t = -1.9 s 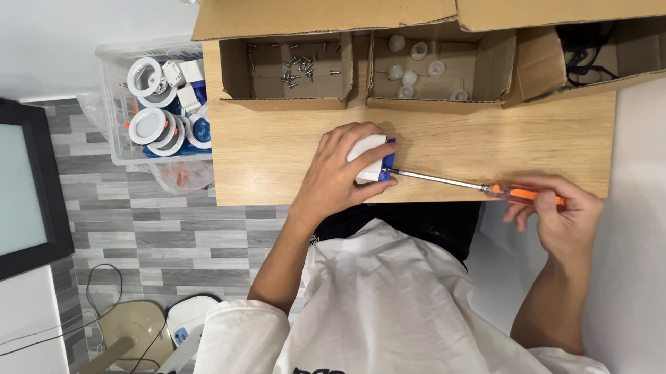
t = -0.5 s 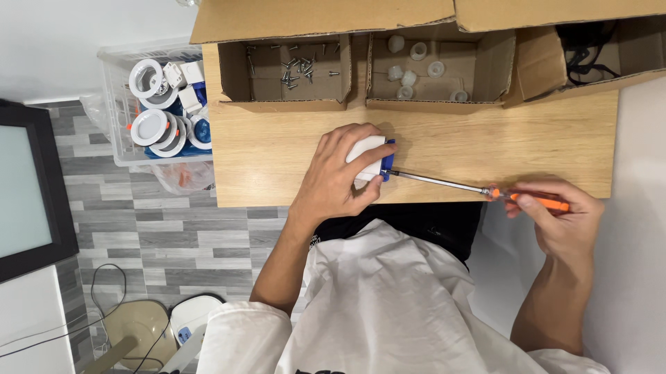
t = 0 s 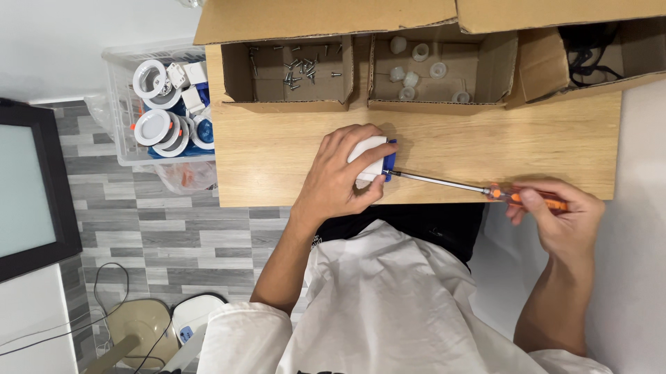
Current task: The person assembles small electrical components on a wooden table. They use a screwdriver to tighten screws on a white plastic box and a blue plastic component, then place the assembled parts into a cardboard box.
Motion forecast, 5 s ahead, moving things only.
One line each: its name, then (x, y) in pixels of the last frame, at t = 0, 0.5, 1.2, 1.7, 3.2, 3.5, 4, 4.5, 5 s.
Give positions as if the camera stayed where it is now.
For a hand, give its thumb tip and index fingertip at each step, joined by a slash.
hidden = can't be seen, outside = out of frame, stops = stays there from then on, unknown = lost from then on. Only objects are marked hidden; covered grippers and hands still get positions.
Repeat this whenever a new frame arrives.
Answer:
orange-handled screwdriver: (487, 191) (490, 190) (492, 191) (507, 191) (506, 181) (502, 189) stops
left hand: (383, 173)/(392, 147) (384, 172)/(393, 148) (385, 173)/(394, 150) (392, 170)/(395, 168) (402, 172)/(388, 158) (404, 174)/(395, 161) (401, 174)/(400, 161) (400, 174)/(405, 161) (399, 173)/(405, 161)
right hand: (523, 190)/(518, 184) (535, 194)/(525, 180) (528, 195)/(527, 185) (552, 204)/(558, 193) (579, 189)/(564, 184) (576, 195)/(560, 190) (571, 192)/(557, 187) (565, 184)/(553, 183) (564, 185)/(551, 185)

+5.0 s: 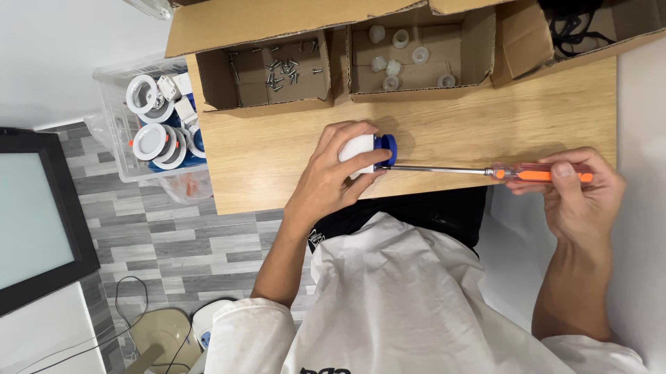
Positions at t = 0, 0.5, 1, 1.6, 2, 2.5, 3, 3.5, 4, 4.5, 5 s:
right hand: (557, 163)/(545, 165) (534, 172)/(523, 192) (518, 195)/(526, 174) (519, 187)/(523, 169) (532, 180)/(520, 164) (520, 187)/(529, 171) (520, 177)/(516, 169) (531, 168)/(518, 162) (514, 195)/(532, 175) (520, 185)/(528, 171) (530, 171)/(523, 169)

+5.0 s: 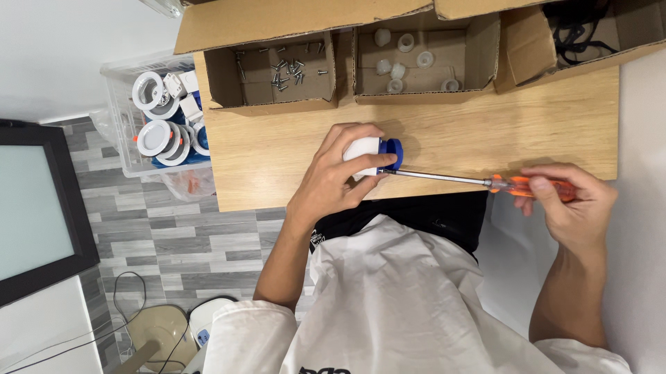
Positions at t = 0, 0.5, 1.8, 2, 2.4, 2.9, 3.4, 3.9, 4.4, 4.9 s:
orange-handled screwdriver: (488, 183) (489, 182) (489, 182) (491, 184) (499, 185) (512, 186) (520, 182) (525, 177) (513, 182) (499, 182)
left hand: (385, 169)/(394, 159) (383, 171)/(394, 160) (380, 169)/(394, 159) (381, 169)/(394, 159) (386, 166)/(391, 160) (380, 166)/(378, 165) (271, 71)/(258, 81) (391, 171)/(377, 135) (395, 179)/(382, 168) (393, 177)/(389, 168)
right hand: (534, 176)/(527, 174) (535, 179)/(529, 170) (530, 179)/(525, 173) (524, 196)/(528, 180) (530, 208)/(547, 190) (557, 210)/(573, 199) (566, 208)/(582, 197) (587, 197)/(596, 182) (584, 187)/(580, 177) (561, 185)/(560, 175)

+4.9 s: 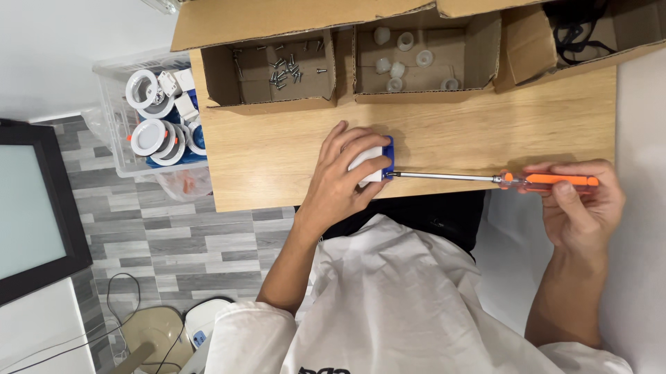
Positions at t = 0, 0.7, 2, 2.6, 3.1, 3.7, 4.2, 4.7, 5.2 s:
left hand: (392, 174)/(388, 165) (389, 172)/(395, 162) (384, 172)/(394, 164) (387, 174)/(393, 164) (385, 175)/(393, 163) stops
right hand: (560, 182)/(559, 172) (551, 177)/(540, 182) (545, 182)/(529, 164) (528, 186)/(526, 168) (518, 199)/(531, 174) (518, 191)/(530, 177) (527, 185)/(533, 175) (536, 175)/(531, 168) (523, 196)/(536, 166)

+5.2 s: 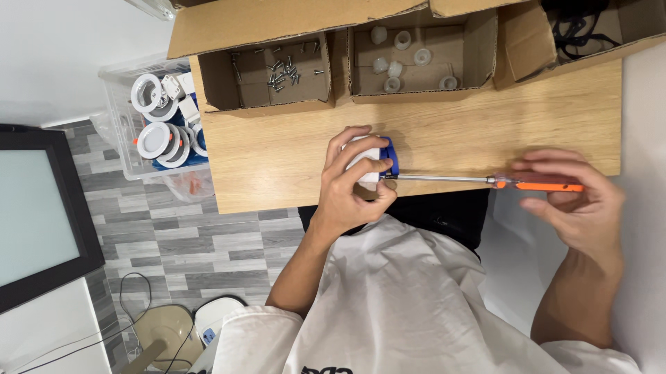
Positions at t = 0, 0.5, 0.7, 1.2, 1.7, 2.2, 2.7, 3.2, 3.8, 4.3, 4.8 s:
orange-handled screwdriver: (489, 180) (491, 189) (497, 188) (505, 183) (508, 148) (505, 136) (504, 135) (502, 139) (502, 138) (510, 120) (500, 123)
left hand: (379, 177)/(388, 168) (385, 180)/(391, 169) (382, 182)/(393, 167) (391, 188)/(388, 193) (377, 213)/(362, 207) (409, 215)/(408, 205) (398, 237)/(387, 237) (390, 227)/(395, 225) (389, 225)/(390, 223) (391, 226)/(388, 223) (391, 224)/(394, 220)
right hand: (525, 195)/(538, 165) (533, 191)/(538, 181) (544, 189)/(548, 180) (563, 184)/(561, 173) (557, 147)/(563, 140) (557, 131)/(556, 121) (554, 132)/(554, 120) (553, 134)/(553, 123) (554, 134)/(554, 123) (565, 121)/(566, 114) (538, 127)/(548, 118)

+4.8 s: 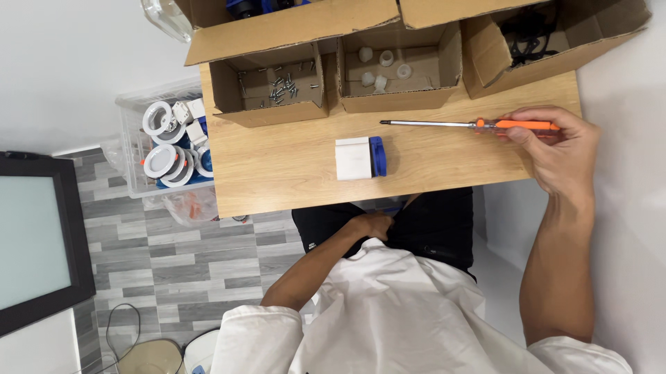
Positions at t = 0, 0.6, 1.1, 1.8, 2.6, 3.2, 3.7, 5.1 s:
orange-handled screwdriver: (475, 125) (453, 122) (452, 122) (452, 122) (452, 122) (452, 122) (452, 122) (453, 199)
blue and black socket component: (378, 157) (378, 157) (378, 157) (411, 171) (407, 197) (397, 211) (327, 196) (361, 194)
left hand: (385, 238)/(388, 235) (382, 232)/(387, 229) (388, 209)/(386, 205) (408, 234)/(417, 220) (381, 187)/(419, 181) (364, 206)/(398, 192) (298, 198)/(330, 173) (389, 195)/(375, 166)
right hand: (507, 125)/(515, 117) (472, 129)/(483, 116) (375, 184)/(373, 125) (397, 197)/(413, 145) (428, 186)/(415, 168) (423, 205)/(415, 208) (627, 28)/(609, 39) (459, 209)/(448, 192)

